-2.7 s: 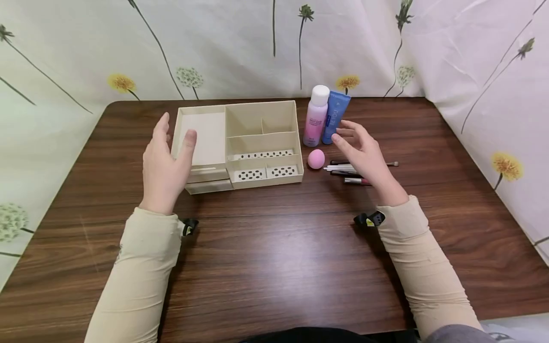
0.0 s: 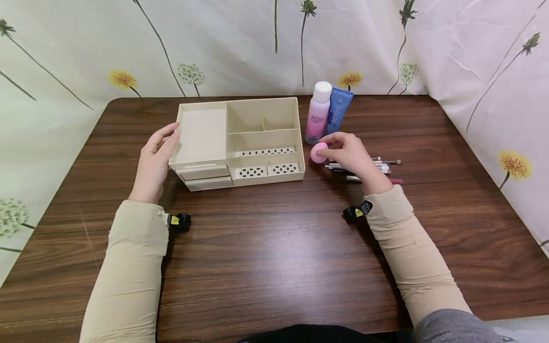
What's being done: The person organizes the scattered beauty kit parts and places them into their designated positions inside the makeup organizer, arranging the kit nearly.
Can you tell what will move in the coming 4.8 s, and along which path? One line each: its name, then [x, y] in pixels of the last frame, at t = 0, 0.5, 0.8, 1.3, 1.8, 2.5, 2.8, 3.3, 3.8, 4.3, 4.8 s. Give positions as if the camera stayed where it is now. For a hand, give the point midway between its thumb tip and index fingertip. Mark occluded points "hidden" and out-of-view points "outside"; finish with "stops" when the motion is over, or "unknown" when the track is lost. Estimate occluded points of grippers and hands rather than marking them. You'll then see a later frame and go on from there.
pink makeup sponge: [319, 152] [318, 146] [312, 145] [299, 149] [290, 155] [281, 157] [275, 157] [264, 159] [258, 163] stops
right hand: [308, 148] [308, 140] [304, 138] [290, 144] [281, 152] [272, 154] [267, 153] [254, 155] [248, 158] [248, 161] [247, 163]

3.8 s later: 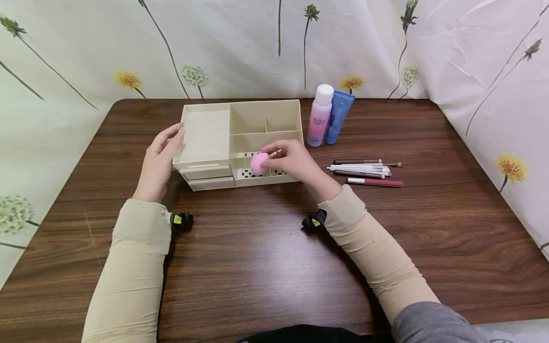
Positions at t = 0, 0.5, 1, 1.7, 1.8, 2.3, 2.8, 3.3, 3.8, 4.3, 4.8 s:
right hand: [250, 158] [250, 161] [250, 164] [248, 167] [249, 167] [248, 167] [249, 165] [253, 159] [261, 161] [279, 163] [297, 167]

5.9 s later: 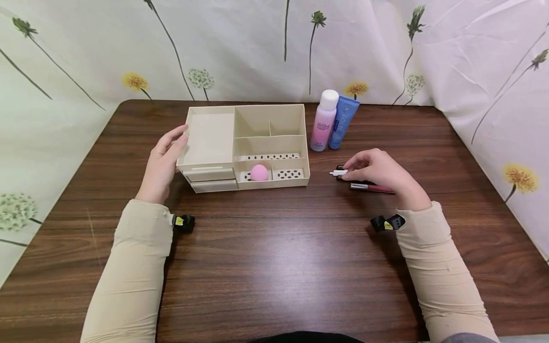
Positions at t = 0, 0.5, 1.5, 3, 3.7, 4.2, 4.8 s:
red makeup pencil with silver cap: [377, 189] [377, 189] [380, 193] [372, 185] [362, 176] [349, 167] [339, 158]
right hand: [333, 173] [338, 178] [359, 194] [353, 188] [343, 179] [329, 169] [318, 161]

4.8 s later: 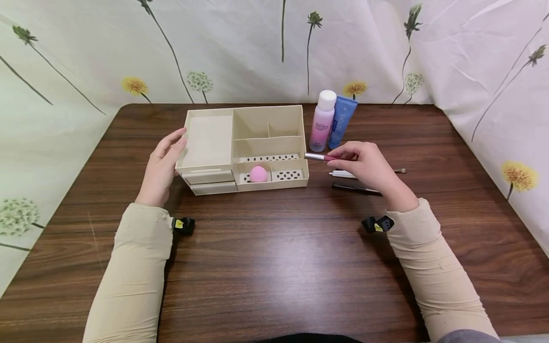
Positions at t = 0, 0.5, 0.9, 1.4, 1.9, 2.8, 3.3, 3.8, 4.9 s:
red makeup pencil with silver cap: [335, 159] [321, 154] [309, 151] [291, 148] [275, 146] [269, 152] [270, 152] hidden hidden
right hand: [316, 161] [303, 157] [291, 152] [273, 149] [258, 147] [251, 154] [252, 156] [253, 156] [282, 149]

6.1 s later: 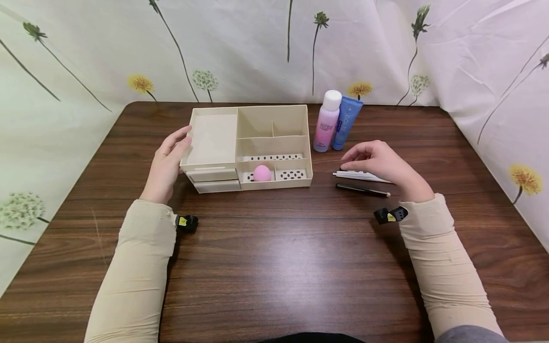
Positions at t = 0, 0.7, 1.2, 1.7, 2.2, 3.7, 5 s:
black makeup pen: [363, 190] [363, 190] [363, 190] [363, 190] [363, 190] [362, 195] [336, 161]
right hand: [331, 164] [340, 182] [345, 189] [344, 188] [343, 182] [345, 194] [322, 161]

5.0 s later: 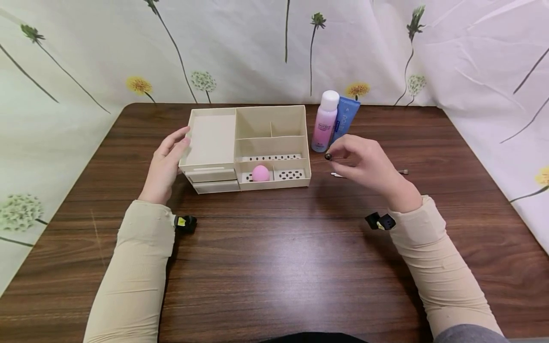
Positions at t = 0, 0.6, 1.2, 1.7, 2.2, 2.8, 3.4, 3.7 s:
black makeup pen: [334, 159] [306, 153] [261, 144] [236, 138] [227, 141] stops
right hand: [320, 160] [296, 156] [251, 147] [224, 142] [223, 142] [233, 134] [282, 112] [310, 105]

